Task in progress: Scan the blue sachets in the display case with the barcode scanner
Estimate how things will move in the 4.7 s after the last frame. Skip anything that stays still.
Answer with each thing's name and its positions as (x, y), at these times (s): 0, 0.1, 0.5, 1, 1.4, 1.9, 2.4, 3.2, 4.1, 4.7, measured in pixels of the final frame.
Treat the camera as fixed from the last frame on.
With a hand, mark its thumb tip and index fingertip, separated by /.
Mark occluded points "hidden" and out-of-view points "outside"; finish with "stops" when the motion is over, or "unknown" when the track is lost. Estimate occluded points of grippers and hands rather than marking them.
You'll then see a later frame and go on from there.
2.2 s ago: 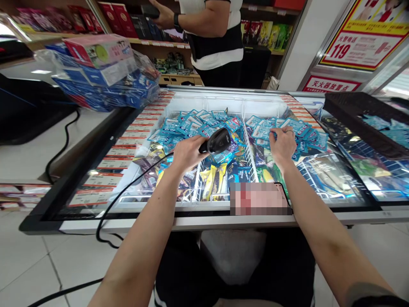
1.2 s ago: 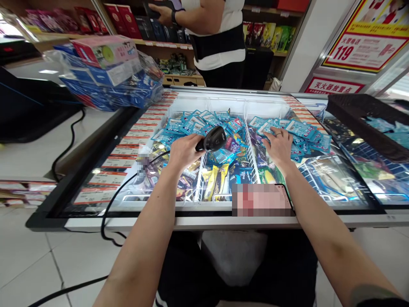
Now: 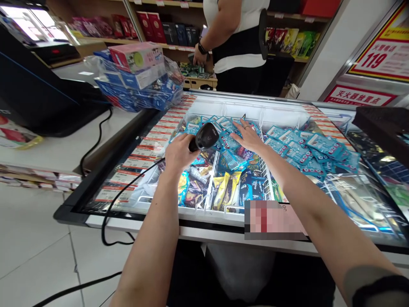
black corded barcode scanner: (204, 137) (202, 135) (204, 139) (206, 138) (211, 139) (229, 147) (242, 149) stops
blue sachet: hidden hidden (236, 135) (243, 142) (253, 139) (263, 141) (265, 142) (266, 141) (271, 139) (275, 137)
left hand: (200, 149)/(197, 141) (197, 147)/(194, 138) (199, 151)/(195, 142) (201, 149)/(198, 141) (205, 151)/(203, 142) (221, 157)/(221, 148) (232, 158)/(234, 149) stops
right hand: (232, 135)/(233, 123) (229, 135)/(230, 124) (231, 156)/(227, 143) (243, 147)/(250, 136) (252, 146)/(258, 132) (272, 147)/(273, 140) (272, 147)/(274, 141) (274, 147)/(275, 141) (279, 144)/(282, 138) (282, 143)/(286, 135)

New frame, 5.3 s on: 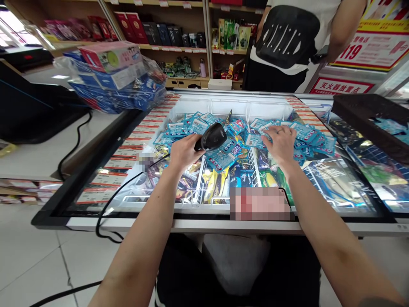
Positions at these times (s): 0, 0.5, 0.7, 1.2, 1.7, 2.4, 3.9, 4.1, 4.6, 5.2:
black corded barcode scanner: (212, 137) (207, 135) (207, 136) (208, 136) (208, 137) (208, 138) (218, 144) (219, 144) (219, 143) (213, 135)
blue sachet: (223, 159) (223, 159) (223, 159) (236, 162) (241, 151) (244, 143) (251, 131) (251, 132) (257, 129) (273, 129)
left hand: (205, 148)/(203, 139) (201, 146)/(199, 138) (201, 146)/(199, 138) (202, 147)/(200, 138) (202, 147)/(200, 139) (202, 148)/(201, 139) (208, 153)/(210, 144) (210, 153)/(211, 145) (210, 152)/(211, 143) (206, 146)/(205, 137)
right hand: (264, 136)/(265, 133) (245, 150)/(240, 142) (238, 166)/(230, 161) (238, 165)/(242, 151) (240, 160)/(245, 143) (243, 153)/(250, 144) (259, 135)/(262, 130) (258, 136)/(262, 130) (265, 130)/(271, 124) (271, 132)/(277, 127)

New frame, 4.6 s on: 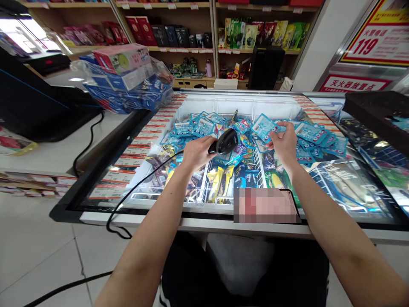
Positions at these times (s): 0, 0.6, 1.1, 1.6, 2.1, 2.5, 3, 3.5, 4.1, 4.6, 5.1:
black corded barcode scanner: (224, 142) (218, 134) (214, 129) (215, 131) (217, 134) (221, 137) (224, 139) (224, 140) (219, 135) (214, 132) (208, 127)
blue sachet: (264, 128) (281, 128) (277, 127) (277, 127) (277, 127) hidden hidden hidden hidden hidden hidden
blue sachet: hidden hidden hidden (239, 143) (242, 143) (257, 129) (257, 129) (257, 129) (270, 126) (279, 131) hidden
left hand: (215, 151)/(216, 142) (211, 145)/(210, 136) (210, 142)/(206, 133) (210, 143)/(207, 134) (211, 146)/(209, 137) (213, 147)/(213, 138) (215, 149)/(216, 139) (215, 150)/(216, 140) (212, 146)/(211, 137) (209, 143)/(207, 134) (203, 141)/(198, 131)
right hand: (272, 130)/(278, 123) (278, 131)/(284, 126) (243, 157)/(236, 142) (247, 150)/(250, 137) (246, 152)/(252, 138) (263, 132)/(268, 130) (264, 132)/(269, 130) (263, 132)/(268, 131) (276, 128)/(284, 124) (273, 132)/(277, 129) (243, 159)/(232, 148)

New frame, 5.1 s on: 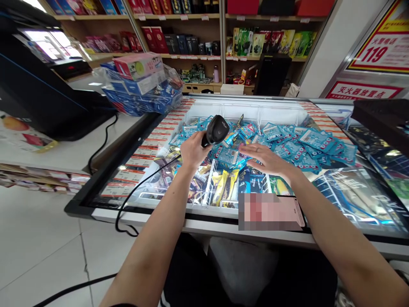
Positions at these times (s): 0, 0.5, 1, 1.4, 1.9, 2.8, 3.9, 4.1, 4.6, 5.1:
black corded barcode scanner: (216, 130) (217, 132) (219, 134) (221, 136) (229, 142) (231, 144) (219, 135) (216, 134) (212, 132) (208, 130)
blue sachet: hidden (244, 149) (249, 154) (260, 144) (268, 134) (266, 133) (273, 132) (273, 133) hidden hidden
left hand: (211, 144)/(207, 135) (212, 145)/(209, 136) (214, 146)/(212, 138) (215, 146)/(213, 138) (220, 152)/(221, 143) (222, 155)/(224, 144) (212, 146)/(211, 137) (210, 146)/(208, 137) (206, 144)/(204, 136) (203, 142)/(200, 134)
right hand: (250, 163)/(239, 152) (250, 162)/(242, 156) (251, 155)/(253, 152) (258, 145)/(262, 141) (273, 135)/(277, 132) (273, 136)/(275, 131) (282, 137)/(282, 129) (280, 140)/(280, 133) (271, 142)/(271, 139) (243, 160)/(234, 148)

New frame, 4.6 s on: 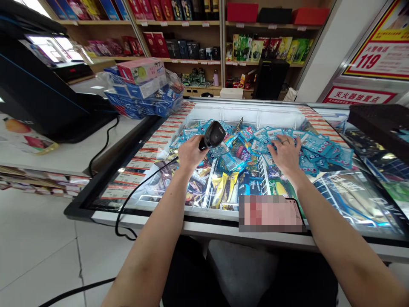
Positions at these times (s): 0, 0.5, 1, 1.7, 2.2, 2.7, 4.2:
black corded barcode scanner: (213, 136) (209, 133) (209, 135) (213, 137) (216, 141) (228, 146) (234, 148)
blue sachet: hidden hidden (229, 152) (235, 150) (244, 143) (252, 141) (257, 140)
left hand: (207, 147)/(205, 139) (204, 145)/(201, 137) (203, 147)/(202, 139) (206, 149)/(205, 140) (209, 151)/(209, 142) (219, 155)/(220, 146) (223, 156)/(225, 147)
right hand: (270, 145)/(270, 142) (243, 162)/(235, 151) (243, 163)/(236, 156) (241, 160)/(238, 153) (245, 151)/(249, 135) (258, 147)/(259, 136) (264, 142)/(264, 133)

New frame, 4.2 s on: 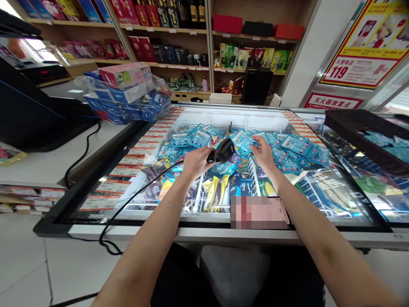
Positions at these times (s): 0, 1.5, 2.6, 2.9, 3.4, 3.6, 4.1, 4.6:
black corded barcode scanner: (222, 152) (221, 152) (215, 150) (198, 144) (173, 139) (172, 138) (176, 140) (189, 154)
blue sachet: (245, 143) (257, 137) (256, 139) hidden hidden hidden hidden hidden
blue sachet: hidden hidden hidden hidden hidden (198, 138) (197, 141) (211, 152)
left hand: (213, 160)/(214, 152) (212, 160)/(214, 152) (205, 160)/(207, 151) (192, 155)/(191, 147) (169, 150)/(165, 142) (170, 149)/(164, 142) (174, 149)/(169, 144) (181, 163)/(180, 155)
right hand: (251, 145)/(251, 137) (248, 148)/(248, 145) (247, 149)/(246, 147) (246, 145)/(245, 146) (216, 139)/(216, 132) (209, 135)/(210, 127) (196, 135)/(196, 131) (210, 148)/(206, 143)

